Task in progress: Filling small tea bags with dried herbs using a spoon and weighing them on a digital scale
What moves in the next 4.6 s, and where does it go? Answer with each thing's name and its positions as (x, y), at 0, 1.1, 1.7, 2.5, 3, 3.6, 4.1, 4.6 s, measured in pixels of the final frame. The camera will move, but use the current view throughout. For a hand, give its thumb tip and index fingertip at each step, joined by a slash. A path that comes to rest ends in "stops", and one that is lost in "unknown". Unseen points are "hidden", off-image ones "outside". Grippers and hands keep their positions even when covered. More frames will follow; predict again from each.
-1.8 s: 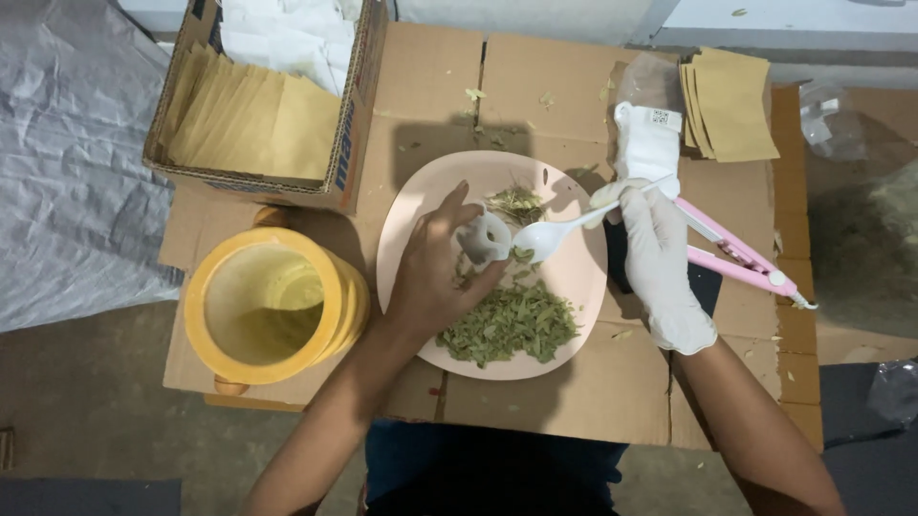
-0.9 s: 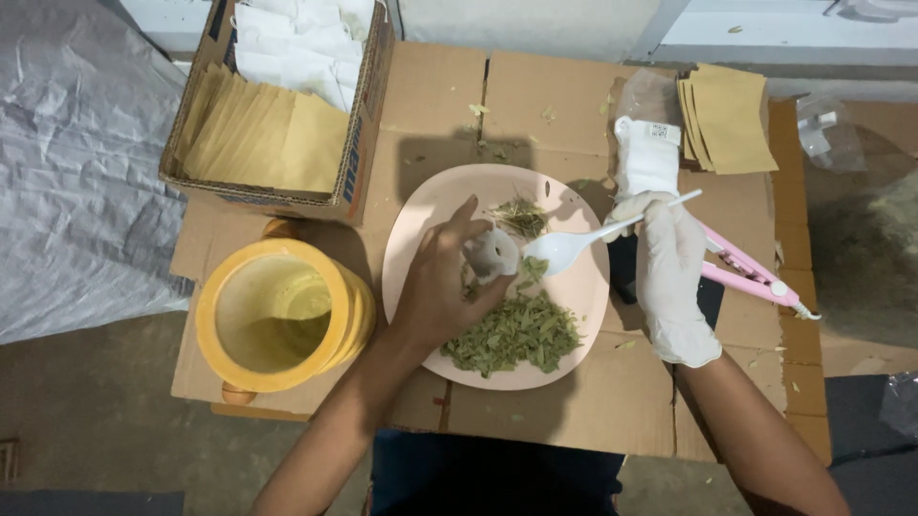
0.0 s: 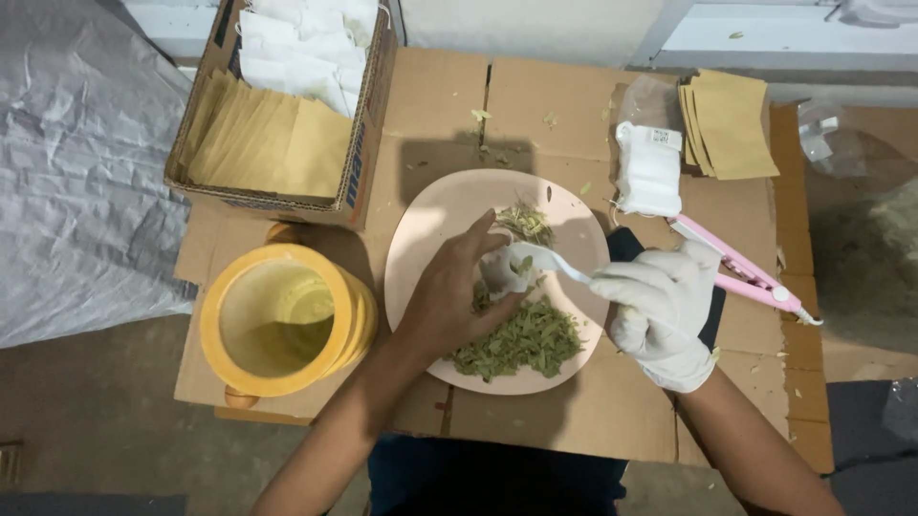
white plastic spoon: (568, 271) (567, 280) (616, 263) (540, 325) (544, 334) stops
white tea bag with herbs: (505, 271) (504, 272) (488, 268) (475, 295) (524, 331) (539, 334) (544, 343) (551, 325)
left hand: (517, 295)/(490, 215) (518, 289)/(497, 218) (510, 283)/(471, 209) (465, 261)/(510, 227) (532, 333)/(550, 252) (521, 321)/(517, 317) (532, 340)/(518, 344) (520, 365)/(508, 353)
right hand: (617, 309)/(595, 287) (608, 312)/(581, 286) (677, 296)/(627, 266) (577, 352)/(532, 338) (569, 373)/(560, 316) (554, 327)/(552, 331) (563, 328)/(556, 347) (552, 339)/(552, 320)

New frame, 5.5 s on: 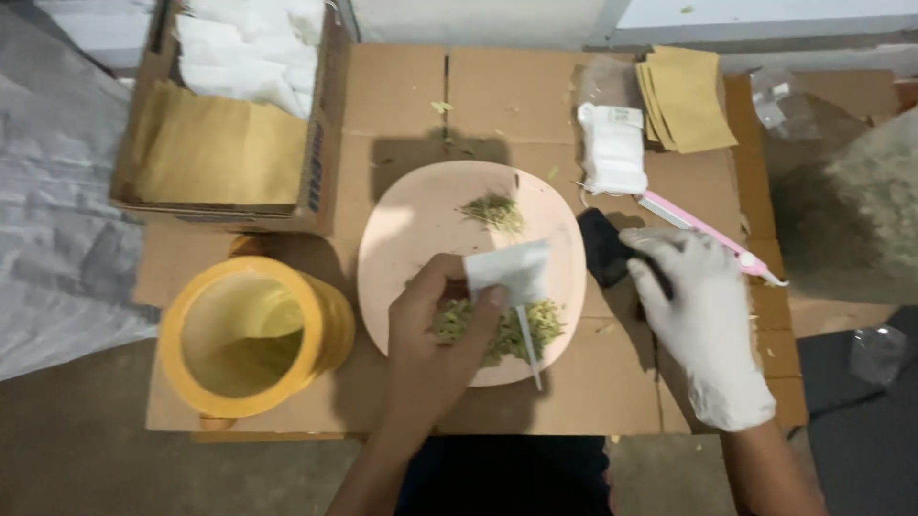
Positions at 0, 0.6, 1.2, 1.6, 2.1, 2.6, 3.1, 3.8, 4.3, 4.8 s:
white tea bag with herbs: (509, 272) (497, 344) (451, 348) (450, 338) (457, 332) (499, 294) (640, 225) (648, 206) (649, 207) (639, 222)
small black digital scale: (604, 247) (604, 247) (604, 247) (605, 239) (606, 261) (622, 261) stops
left hand: (495, 289)/(486, 292) (486, 354)/(484, 341) (442, 358)/(437, 355) (439, 349)/(437, 342) (449, 343)/(443, 341) (489, 311)/(479, 305) (639, 233)/(627, 220) (636, 210)/(624, 189) (626, 209)/(619, 187) (619, 220)/(614, 194)
right hand: (635, 263)/(626, 237) (619, 273)/(636, 243) (620, 301)/(626, 273) (570, 333)/(579, 232) (588, 300)/(600, 207) (605, 297)/(625, 207) (659, 226)/(665, 215) (670, 222)/(687, 179) (681, 203)/(692, 170) (666, 223)/(673, 186)

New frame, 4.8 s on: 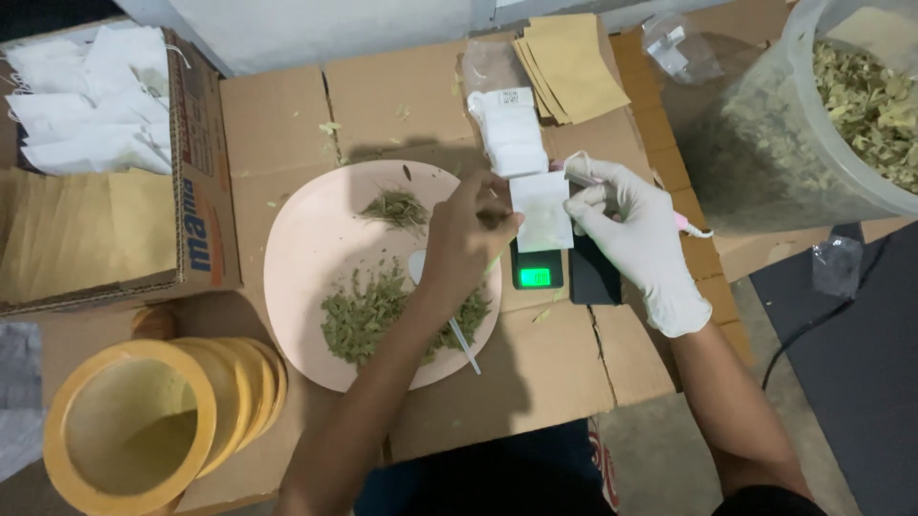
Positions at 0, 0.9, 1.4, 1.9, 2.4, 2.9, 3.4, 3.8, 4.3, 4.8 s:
white tea bag with herbs: (541, 212) (540, 229) (540, 230) (537, 230) (537, 230) (537, 230) (537, 230) (550, 214) (238, 102) outside
left hand: (519, 215)/(510, 190) (515, 232)/(510, 195) (515, 231)/(507, 195) (505, 207)/(505, 203) (510, 210)/(503, 211) (514, 207)/(498, 212) (524, 210)/(502, 219) (528, 200)/(520, 212) (179, 92)/(162, 56) outside/(13, 143)
right hand: (567, 207)/(565, 169) (568, 222)/(560, 187) (563, 216)/(554, 178) (569, 202)/(561, 172) (579, 204)/(581, 197) (566, 209)/(575, 214) (560, 213)/(572, 221) (565, 216)/(577, 206) (291, 142)/(239, 24) (43, 110)/(83, 111)

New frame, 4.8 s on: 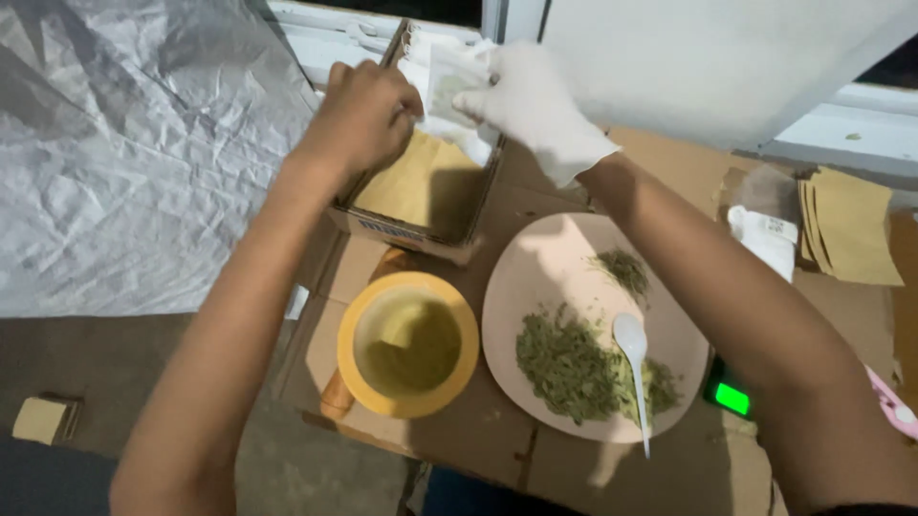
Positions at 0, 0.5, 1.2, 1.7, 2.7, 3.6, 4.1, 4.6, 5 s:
white tea bag with herbs: (456, 86) (422, 112) (434, 124) (447, 139) hidden hidden hidden hidden hidden
left hand: (398, 113)/(416, 117) (408, 145)/(428, 153) (399, 152)/(425, 144) (399, 153)/(425, 143) (394, 149)/(429, 149) (475, 172)/(474, 151) (475, 174)/(479, 131) unknown
right hand: (455, 107)/(484, 119) (430, 131)/(446, 126) (369, 100)/(423, 129) (433, 140)/(428, 137) (455, 164)/(456, 165) (580, 93)/(571, 110) (889, 251)/(879, 242) (758, 306)/(762, 295) (758, 311)/(761, 296)

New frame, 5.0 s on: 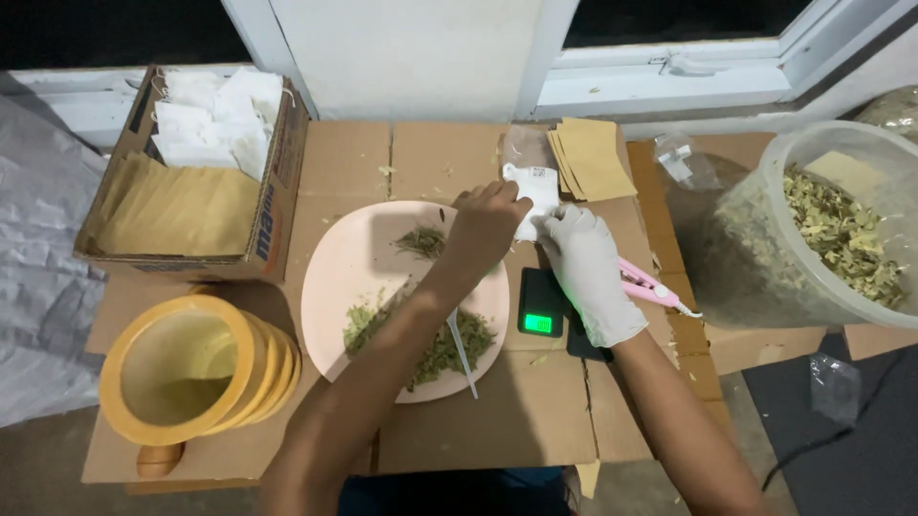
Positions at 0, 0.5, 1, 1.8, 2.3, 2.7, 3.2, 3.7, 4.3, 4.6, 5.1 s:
empty white tea bag: (534, 204) (534, 204) (534, 204) (532, 202) (531, 209) (500, 236) (413, 233) (397, 280) (403, 269) (420, 262) (407, 261)
left hand: (507, 203)/(515, 211) (513, 193)/(516, 205) (513, 207)/(517, 206) (523, 229)/(516, 225) (524, 224)/(517, 223) (481, 260)/(474, 259) (424, 271)/(416, 277) (426, 302)/(417, 311) (423, 303)/(424, 305) (423, 301)/(425, 310) (420, 292)/(415, 286)
right hand: (544, 240)/(541, 226) (542, 240)/(542, 229) (534, 242)/(544, 234) (543, 239)/(548, 231) (551, 231)/(553, 224) (538, 230)/(537, 226) (436, 276)/(435, 266) (444, 306)/(430, 289) (434, 308)/(432, 299) (437, 299)/(435, 289) (433, 296)/(432, 290)

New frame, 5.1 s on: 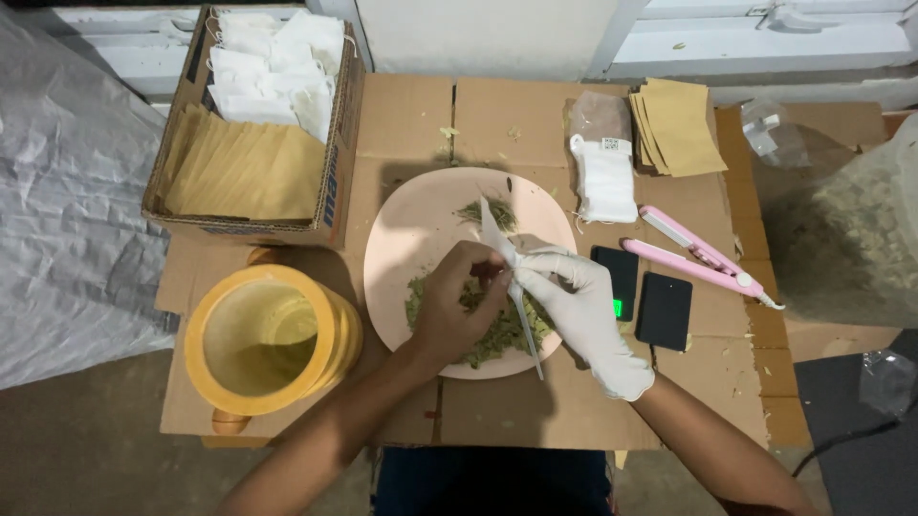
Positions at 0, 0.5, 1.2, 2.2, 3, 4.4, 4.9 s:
empty white tea bag: (496, 238) (498, 237) (543, 255) (538, 267) (539, 265) (551, 287) (553, 290)
left hand: (505, 271)/(502, 265) (511, 275)/(511, 262) (506, 274)/(510, 263) (498, 258)/(499, 258) (492, 259)/(498, 263) (518, 292)/(518, 263) (516, 294)/(518, 283)
right hand: (510, 273)/(511, 267) (521, 269)/(515, 265) (506, 284)/(541, 208) (508, 275)/(511, 258) (508, 283)/(511, 251) (513, 280)/(522, 275) (526, 290)/(529, 289)

